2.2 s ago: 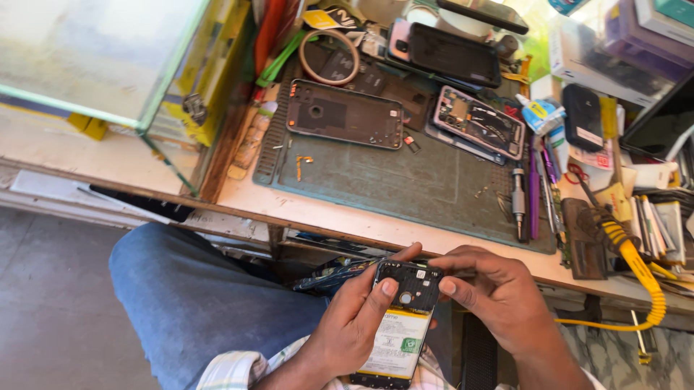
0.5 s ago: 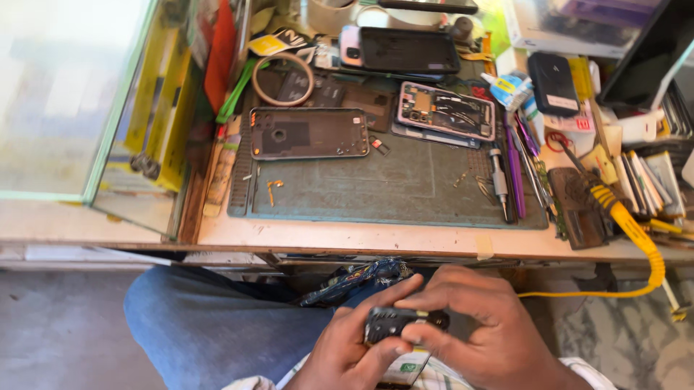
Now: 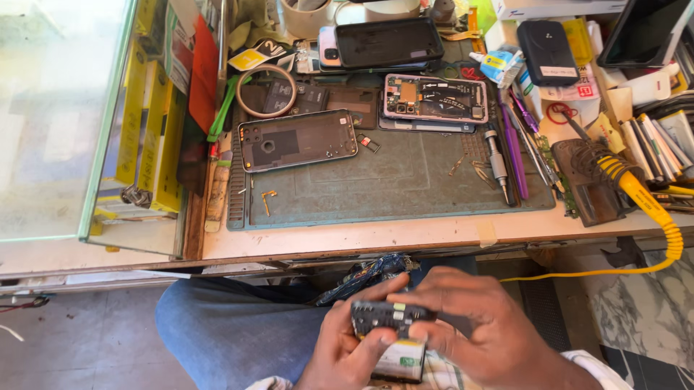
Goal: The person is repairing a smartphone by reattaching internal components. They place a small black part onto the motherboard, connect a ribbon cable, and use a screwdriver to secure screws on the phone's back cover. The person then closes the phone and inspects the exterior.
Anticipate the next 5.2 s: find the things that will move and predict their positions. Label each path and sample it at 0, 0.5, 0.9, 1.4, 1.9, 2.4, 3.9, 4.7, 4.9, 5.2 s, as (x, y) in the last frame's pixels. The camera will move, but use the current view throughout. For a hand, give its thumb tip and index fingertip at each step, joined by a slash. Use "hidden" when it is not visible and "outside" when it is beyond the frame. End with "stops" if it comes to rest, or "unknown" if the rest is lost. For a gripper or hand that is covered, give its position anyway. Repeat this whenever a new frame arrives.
opened smartphone with exposed yellow-edged battery: (395, 339) (380, 320) (378, 318) (374, 315) (362, 300) (357, 288) (390, 350) (420, 366) stops
left hand: (394, 330)/(395, 283) (377, 289)/(383, 255) (371, 282)/(381, 268) (364, 278)/(376, 267) (342, 263)/(355, 249) (333, 261)/(353, 243) (388, 320)/(369, 302) (426, 283)/(402, 315) (431, 287)/(407, 323) (434, 288)/(419, 326)
right hand: (417, 336)/(399, 303) (422, 297)/(400, 269) (414, 303)/(398, 276) (405, 328)/(393, 272) (404, 318)/(402, 268) (370, 355)/(363, 255) outside/(401, 288) (446, 357)/(445, 341) (451, 357)/(451, 340) (449, 357)/(445, 328)

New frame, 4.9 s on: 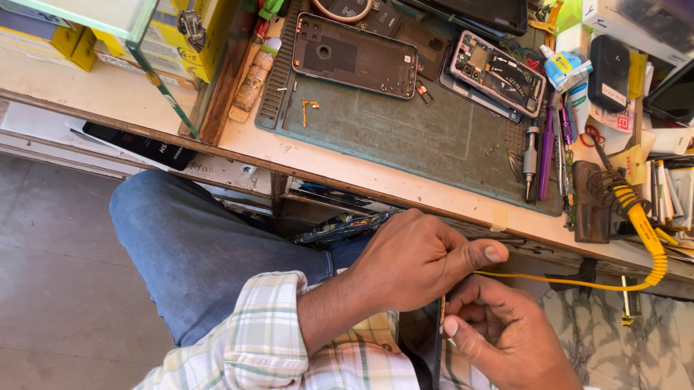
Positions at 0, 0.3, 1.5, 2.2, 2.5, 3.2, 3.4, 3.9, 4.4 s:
left hand: (502, 253)/(440, 285) (509, 254)/(456, 291) (514, 263)/(463, 287) (512, 263)/(460, 293) stops
right hand: (452, 330)/(454, 313) (453, 329)/(454, 301) (461, 339)/(455, 315) stops

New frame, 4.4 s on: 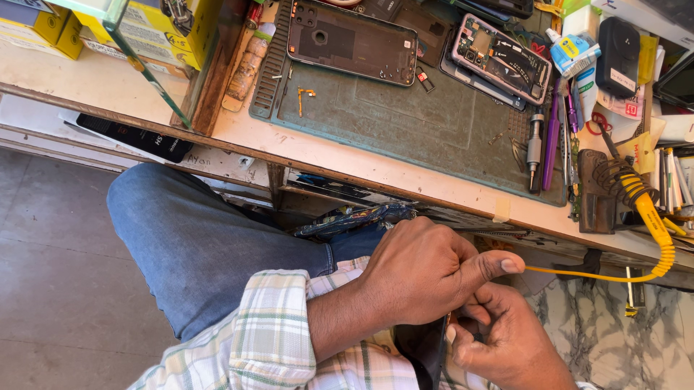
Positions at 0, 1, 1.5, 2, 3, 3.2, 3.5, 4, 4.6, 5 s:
right hand: (458, 339)/(450, 314) (459, 338)/(451, 313) (459, 337)/(452, 314) (460, 333)/(457, 313) (456, 337)/(456, 325) (457, 339)/(454, 324) (459, 341)/(455, 324) (458, 341)/(456, 325) (457, 339)/(455, 321) (458, 340)/(458, 328)

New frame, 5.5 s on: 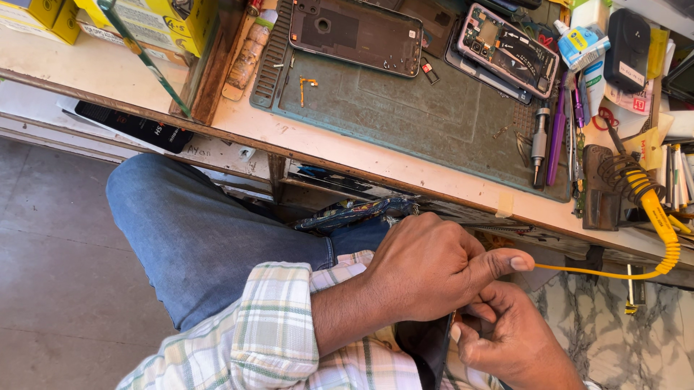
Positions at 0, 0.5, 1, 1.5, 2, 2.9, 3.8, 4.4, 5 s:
opened smartphone with exposed yellow-edged battery: (429, 335) (430, 335) (431, 335) (433, 332) (444, 338) (458, 147) (457, 134) (453, 130) (450, 128)
grey precision screwdriver: (539, 145) (539, 145) (539, 145) (539, 145) (539, 145) (539, 145) (539, 145) (566, 128) (538, 129)
left hand: (524, 264)/(465, 290) (523, 262)/(465, 289) (524, 266)/(466, 291) (523, 257)/(457, 287) (533, 263)/(467, 274) (412, 190)/(427, 151) (406, 175)/(410, 133) (412, 179)/(412, 128) (411, 177)/(407, 132)
right hand: (458, 333)/(461, 323) (457, 333)/(463, 324) (459, 334)/(457, 322) (468, 336)/(453, 274) (437, 359)/(437, 266) (465, 195)/(464, 119) (482, 164)/(491, 118) (582, 119)/(597, 117) (524, 118)/(541, 126)

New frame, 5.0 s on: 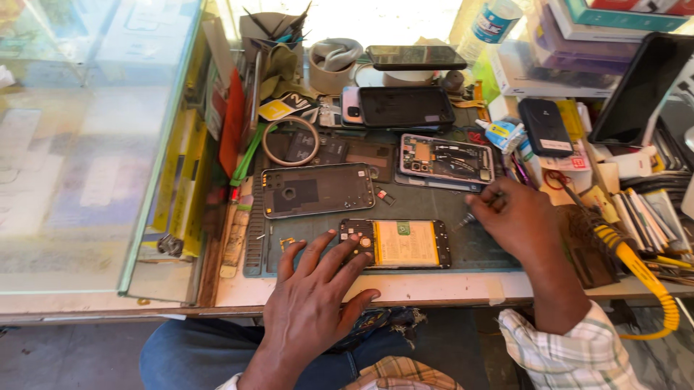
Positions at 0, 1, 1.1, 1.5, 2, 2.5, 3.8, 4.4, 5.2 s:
opened smartphone with exposed yellow-edged battery: (395, 244) (397, 249) (395, 248) (392, 248) (384, 246) stops
grey precision screwdriver: (480, 210) (391, 172) (387, 174) (404, 171) (409, 223) (404, 224) (388, 250) (398, 249) (395, 246)
right hand: (468, 202)/(486, 203) (385, 190)/(391, 136) (381, 192)/(386, 140) (398, 187)/(412, 132) (400, 236)/(406, 183) (394, 236)/(398, 184) (384, 272)/(380, 226) (384, 266)/(386, 219) (385, 262)/(387, 222)

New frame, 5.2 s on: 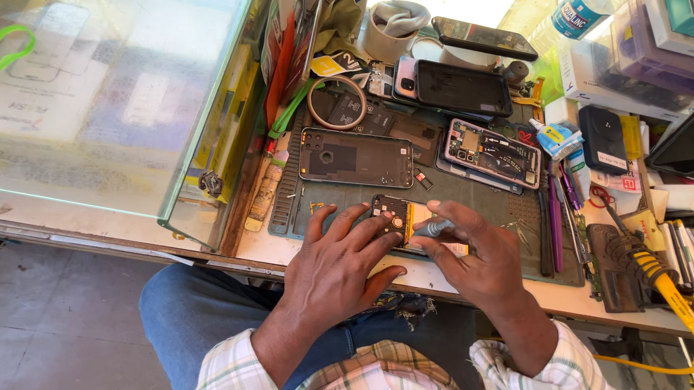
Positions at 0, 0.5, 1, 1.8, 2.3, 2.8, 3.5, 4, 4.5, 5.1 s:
grey precision screwdriver: (430, 230) (459, 180) (433, 160) (440, 186) (437, 184) (441, 190) (424, 210) (431, 202) (425, 207) (435, 146)
right hand: (420, 244)/(434, 202) (434, 196)/(461, 152) (416, 173)/(438, 136) (425, 191)/(442, 147) (423, 193)/(443, 148) (427, 200)/(450, 150) (423, 229)/(425, 182) (421, 221)/(429, 173) (416, 222)/(423, 176) (419, 155)/(446, 116)

